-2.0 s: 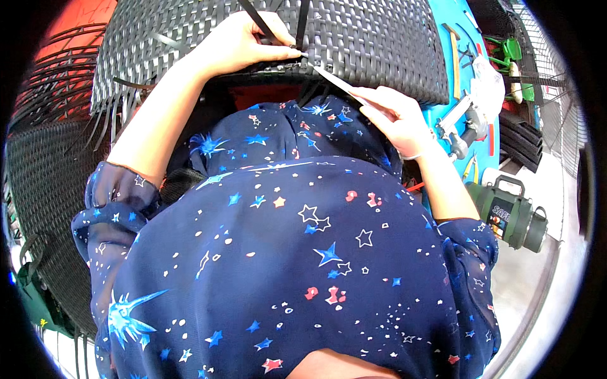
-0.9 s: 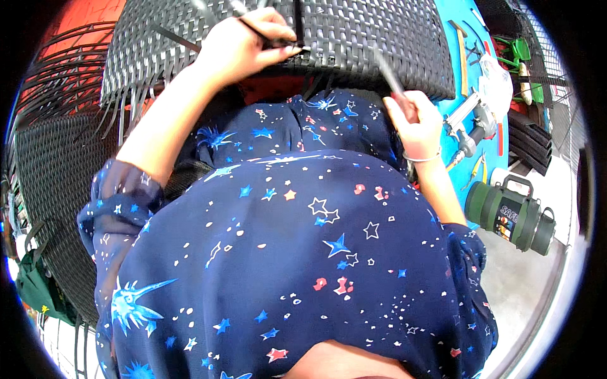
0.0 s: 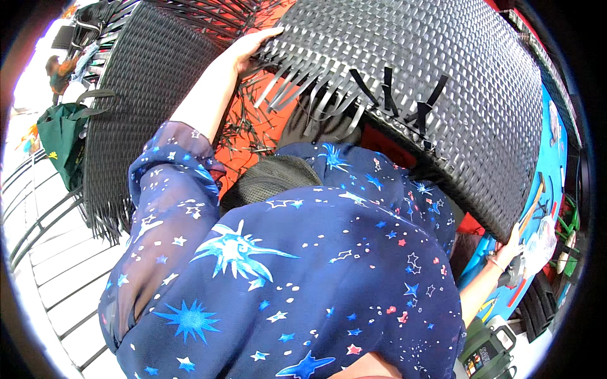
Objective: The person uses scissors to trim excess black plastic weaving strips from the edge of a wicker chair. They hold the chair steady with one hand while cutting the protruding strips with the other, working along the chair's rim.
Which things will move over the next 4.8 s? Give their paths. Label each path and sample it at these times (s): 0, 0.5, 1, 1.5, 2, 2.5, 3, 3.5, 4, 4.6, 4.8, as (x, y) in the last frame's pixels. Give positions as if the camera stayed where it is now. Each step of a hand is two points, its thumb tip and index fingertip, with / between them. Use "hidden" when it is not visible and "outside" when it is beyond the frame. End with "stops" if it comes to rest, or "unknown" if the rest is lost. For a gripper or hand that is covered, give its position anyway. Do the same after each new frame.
black woven wicker chair panel: (422, 81) (423, 67) (459, 20) hidden hidden (514, 69) (510, 57) (455, 116) (438, 161) (443, 156) (444, 170)
pointed metal scissors: (517, 237) (545, 232) hidden hidden hidden hidden hidden (577, 218) (576, 252) (568, 248) (564, 260)
left hand: (281, 29)/(289, 38) (242, 17)/(264, 7) outside unknown
right hand: (517, 227)/(514, 222) (539, 243)/(530, 239) unknown

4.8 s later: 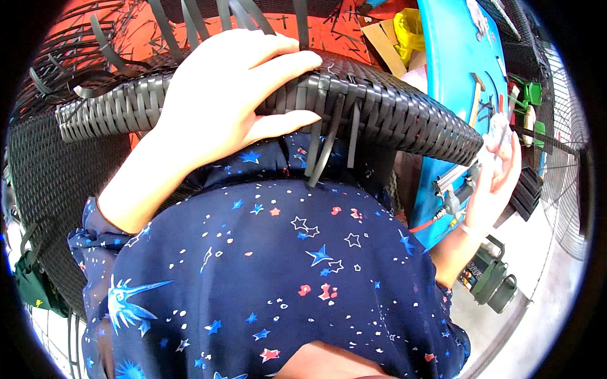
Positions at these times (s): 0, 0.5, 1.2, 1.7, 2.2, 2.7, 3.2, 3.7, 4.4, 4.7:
black woven wicker chair panel: (289, 95) (297, 83) (295, 43) (297, 13) (306, 9) (301, 11) (305, 14) (309, 12) (320, 10) (327, 15)
pointed metal scissors: (503, 137) (400, 116) (447, 84) (450, 47) (449, 36) (418, 40) (400, 46) (394, 39) (390, 42) (386, 54)
left hand: (291, 119)/(312, 57) (282, 96)/(328, 38) (323, 61)/(364, 11) (346, 29)/outside (347, 17)/outside (345, 23)/outside (333, 27)/outside (329, 22)/outside (328, 21)/outside (326, 29)/outside
right hand: (487, 152)/(501, 133) (423, 172)/(412, 133) (478, 109)/(448, 83) (471, 73)/(449, 50) (452, 42)/(441, 28) (418, 54)/(414, 33) (394, 65)/(397, 43) (385, 59)/(392, 35) (379, 64)/(389, 40) (375, 76)/(387, 52)

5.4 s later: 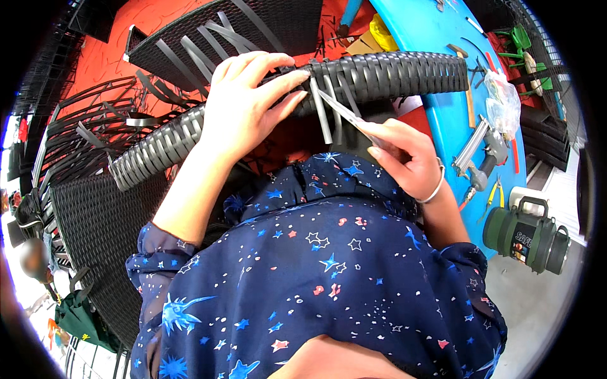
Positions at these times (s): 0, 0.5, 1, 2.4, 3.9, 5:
black woven wicker chair panel: (285, 93) (296, 102) (306, 107) (304, 119) stops
pointed metal scissors: (357, 121) (373, 126) (368, 127) (358, 140) (366, 138) (363, 142)
left hand: (294, 94)/(303, 72) (310, 104)/(312, 72) (307, 112)/(315, 96) (305, 149)/(315, 127) (309, 144)/(317, 129) (310, 140)/(314, 129)
right hand: (374, 151)/(361, 123) (390, 151)/(368, 120) (393, 154)/(376, 127) (375, 163)/(353, 134) (387, 158)/(362, 134) (380, 165)/(364, 142)

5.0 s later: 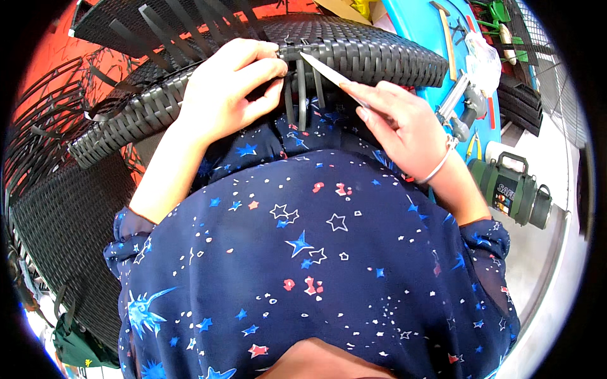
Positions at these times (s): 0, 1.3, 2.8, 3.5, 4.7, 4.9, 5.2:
black woven wicker chair panel: (266, 57) (268, 48) (248, 54) (247, 53) (255, 47) (251, 45) (254, 50)
pointed metal scissors: (341, 82) (322, 81) (358, 51) (360, 60) (328, 70) (328, 48) (343, 76)
left hand: (273, 82)/(278, 68) (269, 78)/(268, 65) (272, 70)/(268, 60) (278, 67)/(273, 60) (268, 73)/(262, 64) stops
right hand: (364, 111)/(343, 82) (317, 98)/(332, 105) (387, 72)/(376, 56) (395, 76)/(381, 62) (339, 90)/(330, 65) (337, 76)/(329, 50) (364, 106)/(348, 79)

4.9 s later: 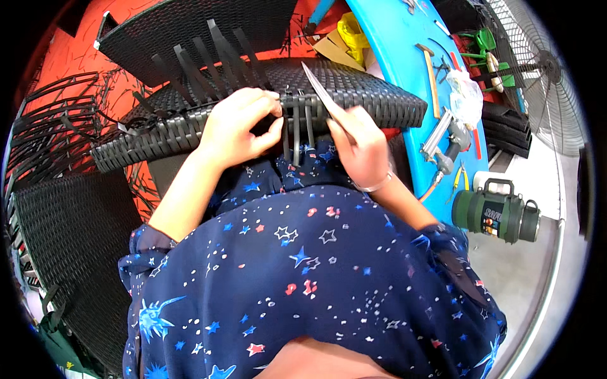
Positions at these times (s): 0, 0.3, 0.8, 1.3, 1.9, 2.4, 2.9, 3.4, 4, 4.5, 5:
black woven wicker chair panel: (266, 95) (268, 99) (269, 100) (271, 101) (276, 100) (279, 99) (287, 98) (286, 97) (276, 99) (261, 75) (255, 48)
pointed metal scissors: (327, 101) (339, 125) (347, 123) (339, 129) (333, 128) (326, 128) (331, 129) (321, 125) (312, 126) (318, 96) (308, 66)
left hand: (276, 121)/(274, 114) (280, 121)/(275, 115) (282, 118)/(277, 112) (281, 117)/(276, 110) (279, 109)/(273, 105) (272, 108)/(270, 104) (273, 112)/(270, 106) (268, 111)/(265, 106) (271, 115)/(271, 92) (250, 91)/(272, 46) (242, 60)/(262, 17)
right hand: (334, 125)/(328, 103) (356, 151)/(343, 128) (365, 143)/(338, 114) (351, 151)/(337, 128) (336, 150)/(327, 122) (329, 149)/(324, 124) (340, 151)/(325, 115) (322, 142)/(319, 123) (303, 153)/(312, 161) (297, 126)/(314, 147) (289, 91)/(305, 111)

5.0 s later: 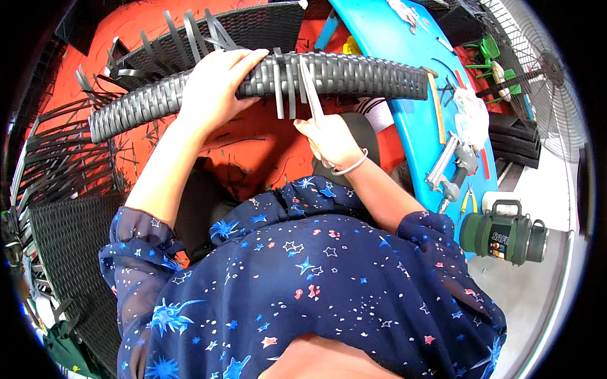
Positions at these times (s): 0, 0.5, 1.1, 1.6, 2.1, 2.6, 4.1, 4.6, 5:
black woven wicker chair panel: (261, 81) (261, 72) (256, 71) (254, 97) (259, 136) (269, 129) (238, 151) (250, 144) (259, 135)
pointed metal scissors: (313, 98) (312, 90) (330, 103) (325, 116) (335, 145) (308, 144) (388, 103) (345, 122) (344, 123)
left hand: (249, 92)/(266, 49) (252, 84)/(267, 40) (249, 80)/(265, 37) (250, 108)/(267, 66) (259, 156)/(267, 120) (263, 155)/(263, 126) (263, 169)/(262, 150) (268, 162)/(267, 143) (277, 156)/(276, 139)
right hand: (295, 122)/(311, 143) (288, 110)/(310, 127) (304, 122)/(320, 147) (331, 134)/(326, 148) (326, 169)/(329, 172) (302, 168)/(301, 175) (387, 79)/(387, 94) (365, 132)/(366, 110) (362, 132)/(361, 111)

